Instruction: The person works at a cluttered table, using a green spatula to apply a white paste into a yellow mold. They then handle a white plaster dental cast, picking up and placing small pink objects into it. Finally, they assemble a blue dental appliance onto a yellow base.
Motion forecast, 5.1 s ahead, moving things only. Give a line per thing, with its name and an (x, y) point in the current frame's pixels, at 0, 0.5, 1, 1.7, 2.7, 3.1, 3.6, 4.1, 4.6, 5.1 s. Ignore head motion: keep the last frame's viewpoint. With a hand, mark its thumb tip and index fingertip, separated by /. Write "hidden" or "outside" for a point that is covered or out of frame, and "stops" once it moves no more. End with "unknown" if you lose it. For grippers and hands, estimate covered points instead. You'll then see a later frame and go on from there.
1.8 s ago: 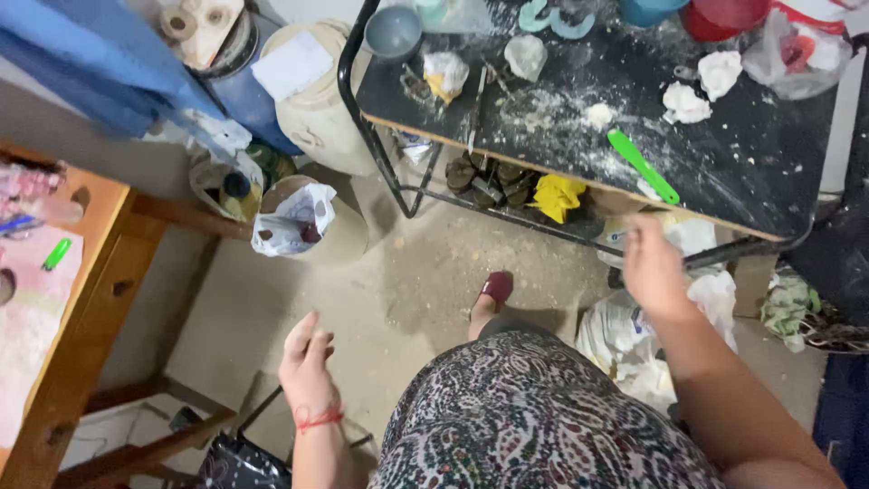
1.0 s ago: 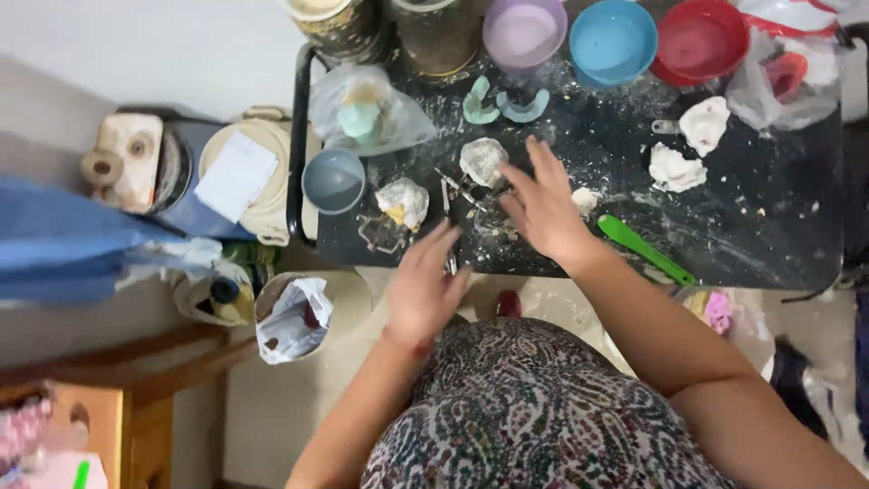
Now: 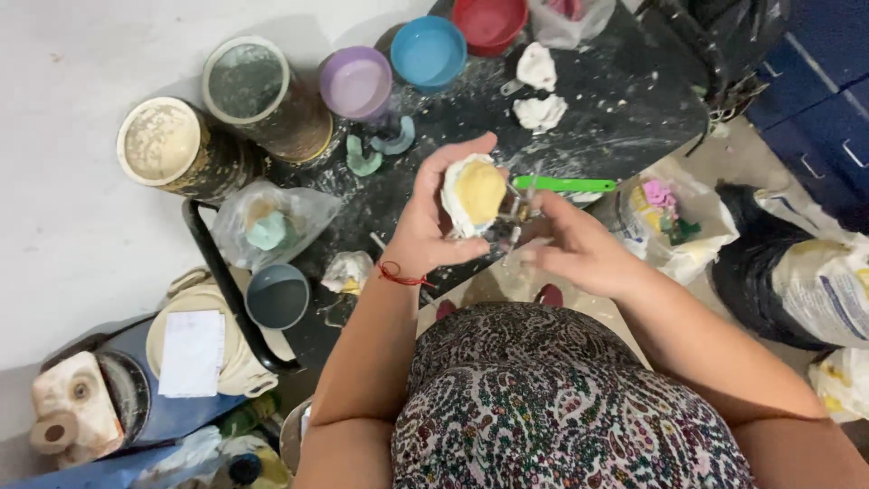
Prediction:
white plaster dental cast: (456, 198) (574, 181) (576, 189) (552, 189) (562, 225) (558, 230) (544, 241) (542, 241) (561, 196) (543, 206)
metal articulator with blue and yellow dental mold: (497, 198) (604, 188) (609, 194) (588, 198) (590, 217) (588, 220) (576, 223) (574, 221) (589, 198) (580, 209)
left hand: (493, 249)/(469, 145) (597, 245)/(584, 137) (589, 224)/(587, 150) (565, 222)/(565, 157) (563, 193)/(578, 188) (555, 187)/(567, 194) (554, 181)/(552, 205) (554, 178)/(549, 207) (601, 247)/(567, 142) (586, 247)/(569, 161)
right hand: (525, 253)/(524, 213) (609, 216)/(616, 192) (614, 218)/(625, 200) (597, 209)/(607, 196) (604, 214)/(614, 203) (610, 210)/(614, 208) (603, 215)/(608, 210) (602, 215)/(607, 208) (600, 216)/(606, 200) (591, 225)/(598, 211)

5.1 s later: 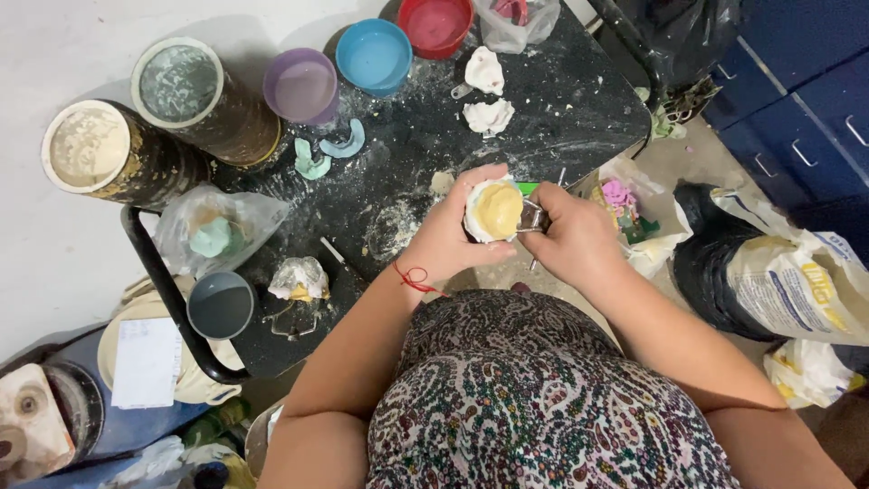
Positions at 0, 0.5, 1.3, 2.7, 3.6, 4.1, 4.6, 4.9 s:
white plaster dental cast: (475, 212) (481, 216) (489, 218) (514, 230) (535, 229) (555, 220) (556, 207) (548, 212)
metal articulator with blue and yellow dental mold: (516, 213) (590, 180) (618, 165) (572, 132) stops
left hand: (519, 253)/(501, 166) (493, 266)/(479, 175) (494, 285)/(499, 167) (520, 286)/(514, 182) (534, 284)/(547, 188) (554, 283)/(558, 176) (562, 270)/(559, 166) (550, 258)/(546, 173)
right hand: (530, 228)/(537, 215) (562, 189)/(577, 168) (593, 166)/(576, 169) (523, 192)/(525, 182) (737, 142)/(721, 168) (689, 184)/(690, 192) (559, 244)/(557, 239) (590, 210)/(586, 204)

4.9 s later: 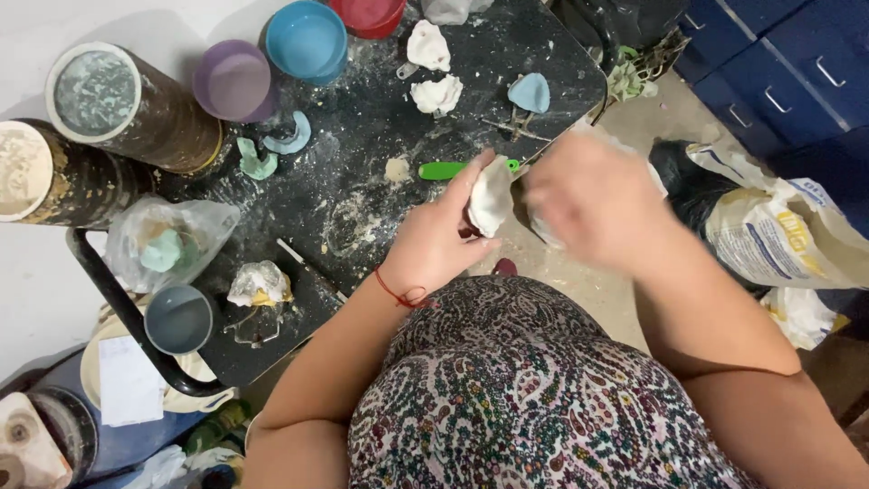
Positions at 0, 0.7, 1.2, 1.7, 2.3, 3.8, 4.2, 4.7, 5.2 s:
white plaster dental cast: (490, 196) (372, 126) (377, 93) stops
green spatula: (451, 170) (451, 170) (451, 170) (451, 170) (451, 170) (440, 165) (437, 99) (463, 34) (483, 61)
thin metal knife: (312, 270) (312, 270) (312, 270) (312, 270) (312, 270) (312, 270) (312, 270) (312, 270) (236, 287)
left hand: (499, 242)/(487, 153) (400, 154)/(361, 109) (396, 122)/(345, 90) (353, 253)/(353, 239) (359, 309)/(359, 296) (403, 278)/(401, 270) (368, 311)/(370, 306) (331, 344)/(331, 336) (131, 391)/(121, 388)
right hand: (530, 189)/(527, 183) (636, 175)/(644, 193) (580, 191)/(580, 186) (421, 126)/(418, 103) (414, 95)/(422, 99) (479, 176)/(471, 169) (495, 122)/(468, 118) (491, 54)/(487, 50) (312, 279)/(309, 284)

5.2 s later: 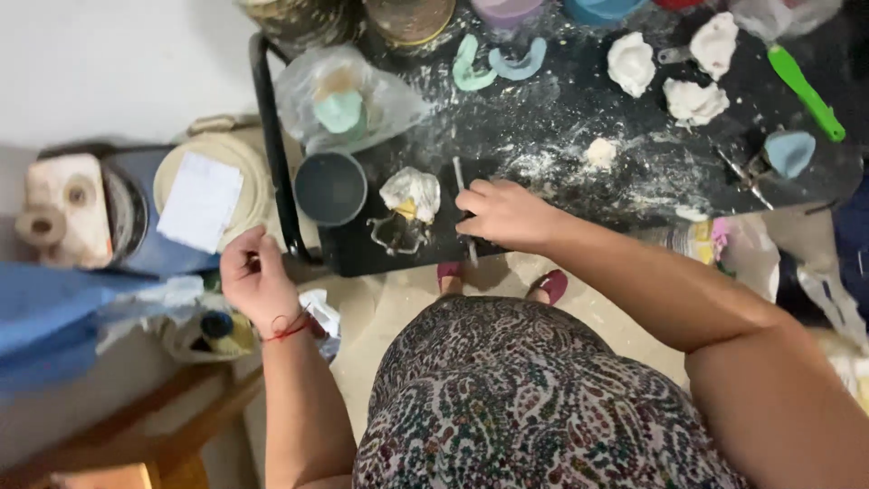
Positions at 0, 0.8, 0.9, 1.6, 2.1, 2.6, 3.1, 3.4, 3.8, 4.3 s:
thin metal knife: (464, 209) (583, 208) (586, 217) (616, 189) (615, 209) (614, 196) (623, 200) (631, 157) (582, 181) (559, 189)
crumbly plaster scrap: (600, 152) (600, 152) (600, 152) (602, 153) (605, 155) (606, 143) (617, 124) stops
left hand: (267, 239)/(262, 232) (272, 186)/(289, 200) (271, 182)/(287, 202) (274, 177)/(281, 197) stops
right hand: (467, 221)/(464, 224) (596, 221)/(592, 207) (594, 233)/(601, 216) (610, 191)/(618, 191) (618, 218)/(619, 212) (615, 208)/(625, 206) (625, 213)/(635, 211) (630, 166)/(636, 165) (580, 192)/(587, 192) (560, 212)/(571, 209)

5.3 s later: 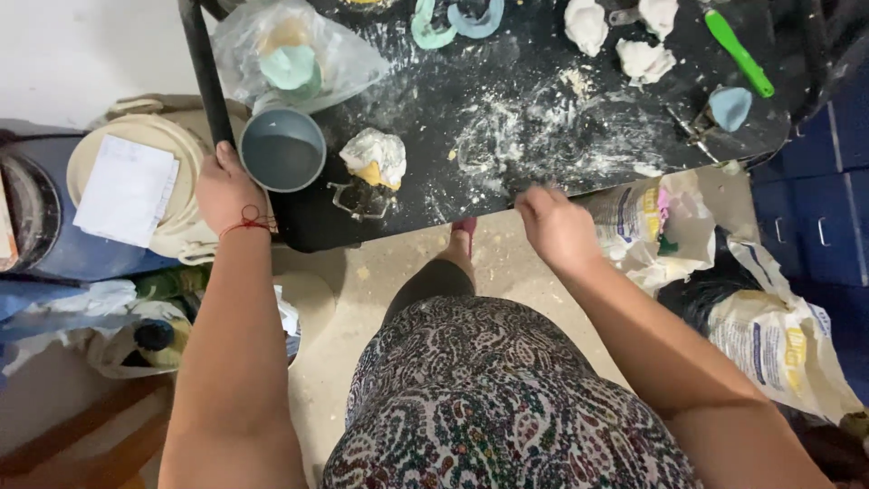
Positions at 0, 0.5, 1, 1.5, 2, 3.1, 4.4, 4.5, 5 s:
thin metal knife: (513, 194) (469, 187) (525, 191) (545, 188) (552, 201) (603, 163) (670, 140) (680, 130) (685, 146)
left hand: (222, 142)/(236, 171) (223, 143)/(234, 172) (221, 143)/(235, 175) (222, 144)/(233, 171) (214, 146)/(230, 174) (186, 172)/(194, 170) (527, 141)/(521, 139) (509, 149)/(506, 151) (492, 147)/(499, 139)
right hand: (518, 209)/(524, 205) (484, 201)/(491, 198) (539, 209)/(546, 206) (552, 204)/(560, 198) (569, 213)/(572, 216) (622, 188)/(626, 171) (680, 164)/(676, 151) (690, 150)/(682, 141) (606, 119)/(664, 87)

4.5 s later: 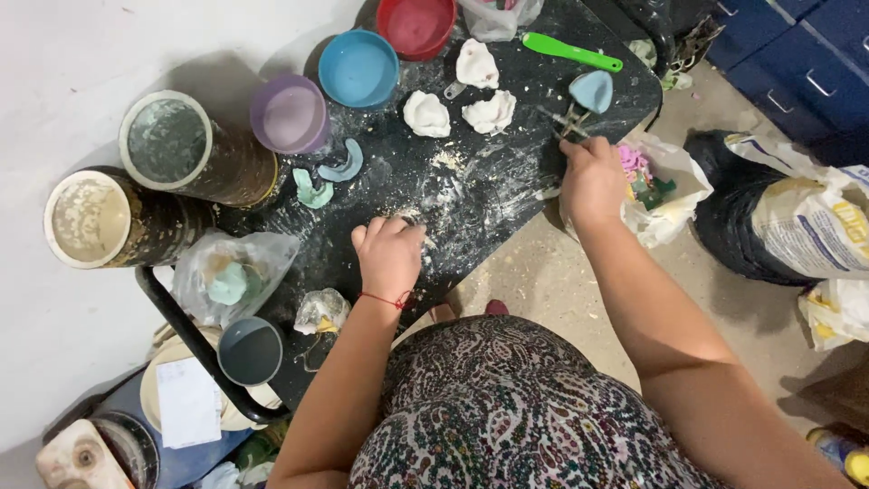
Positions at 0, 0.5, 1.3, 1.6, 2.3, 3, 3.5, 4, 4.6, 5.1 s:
crumbly plaster scrap: (447, 160) (447, 160) (405, 207) (399, 225) (384, 270) (418, 314) (424, 330) (526, 285) hidden hidden
left hand: (420, 239)/(420, 242) (403, 248)/(404, 241) (396, 302)/(392, 297) (399, 317)/(394, 313) (444, 330)/(450, 327) (425, 309)/(437, 304) (412, 319)/(430, 305) (531, 263)/(544, 270) (644, 126)/(639, 129) (681, 137)/(675, 140)
right hand: (573, 152)/(562, 148) (485, 170)/(514, 121) (421, 234)/(419, 170) (388, 288)/(342, 236) (398, 243)/(377, 250) (383, 301)/(384, 316) (366, 334)/(374, 348) (694, 221)/(670, 238) (762, 130)/(718, 137) (763, 109)/(719, 104)

